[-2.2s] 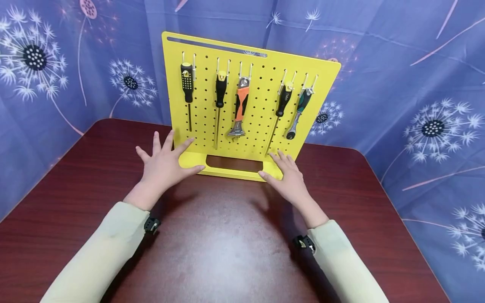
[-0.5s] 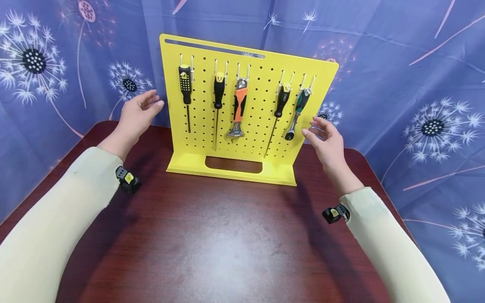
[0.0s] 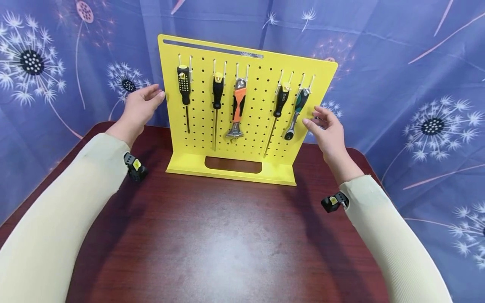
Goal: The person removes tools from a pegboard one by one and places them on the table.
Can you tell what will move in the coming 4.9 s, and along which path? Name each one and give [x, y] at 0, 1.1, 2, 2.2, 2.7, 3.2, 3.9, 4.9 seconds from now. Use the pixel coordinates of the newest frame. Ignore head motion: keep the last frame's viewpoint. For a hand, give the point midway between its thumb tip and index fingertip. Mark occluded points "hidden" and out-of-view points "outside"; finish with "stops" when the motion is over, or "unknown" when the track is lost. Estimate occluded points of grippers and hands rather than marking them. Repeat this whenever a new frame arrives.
green-handled ratchet wrench: [297, 114] [297, 114] [297, 113] [296, 113] [298, 115] [299, 117] [301, 119] [303, 123]
left hand: [163, 88] [173, 93] stops
right hand: [313, 112] [304, 109] [298, 110] [299, 110] [300, 112] [301, 112] [301, 115] [303, 119]

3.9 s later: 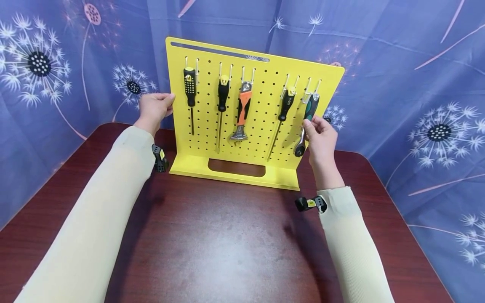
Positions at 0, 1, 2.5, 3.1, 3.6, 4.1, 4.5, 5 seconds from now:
green-handled ratchet wrench: [307, 123] [309, 127] [314, 174] [310, 184] [308, 187] stops
right hand: [306, 119] [309, 123] [314, 169] [310, 179] [307, 183] stops

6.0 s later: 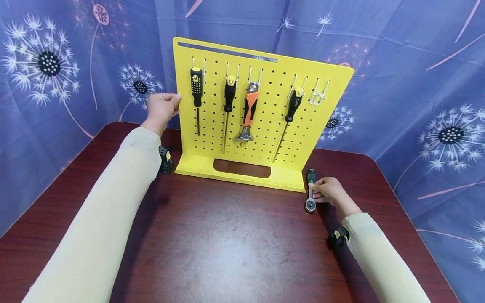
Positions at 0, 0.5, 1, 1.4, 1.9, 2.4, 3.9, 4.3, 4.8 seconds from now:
right hand: [313, 188] [313, 188] [314, 188] [314, 186] [322, 174] [325, 140] [290, 116] [289, 117] [291, 121]

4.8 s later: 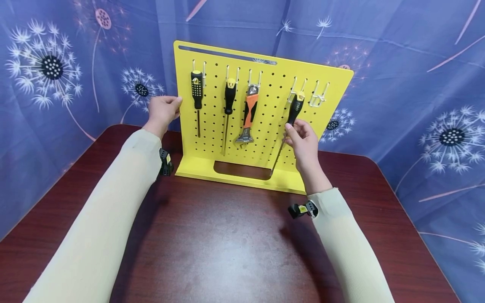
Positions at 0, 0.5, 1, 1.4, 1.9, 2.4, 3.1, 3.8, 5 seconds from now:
long black and yellow flathead screwdriver: [289, 128] [291, 131] [297, 139] [312, 151] [327, 165] [330, 177] [330, 187] [327, 191] [325, 192]
right hand: [290, 123] [294, 125] [300, 132] [314, 145] [329, 158] [331, 169] [328, 179] [327, 185] [325, 186]

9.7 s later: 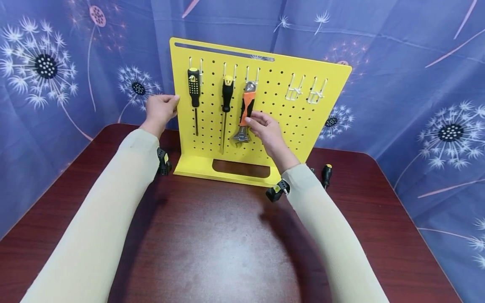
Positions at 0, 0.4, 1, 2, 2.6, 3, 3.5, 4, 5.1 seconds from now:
orange and black adjustable wrench: [246, 113] [246, 114] [248, 119] [248, 122] [249, 124] [249, 127] [250, 138] [256, 147] [295, 161]
right hand: [250, 116] [245, 118] [246, 121] [247, 124] [248, 126] [249, 130] [249, 140] [256, 150] [296, 161]

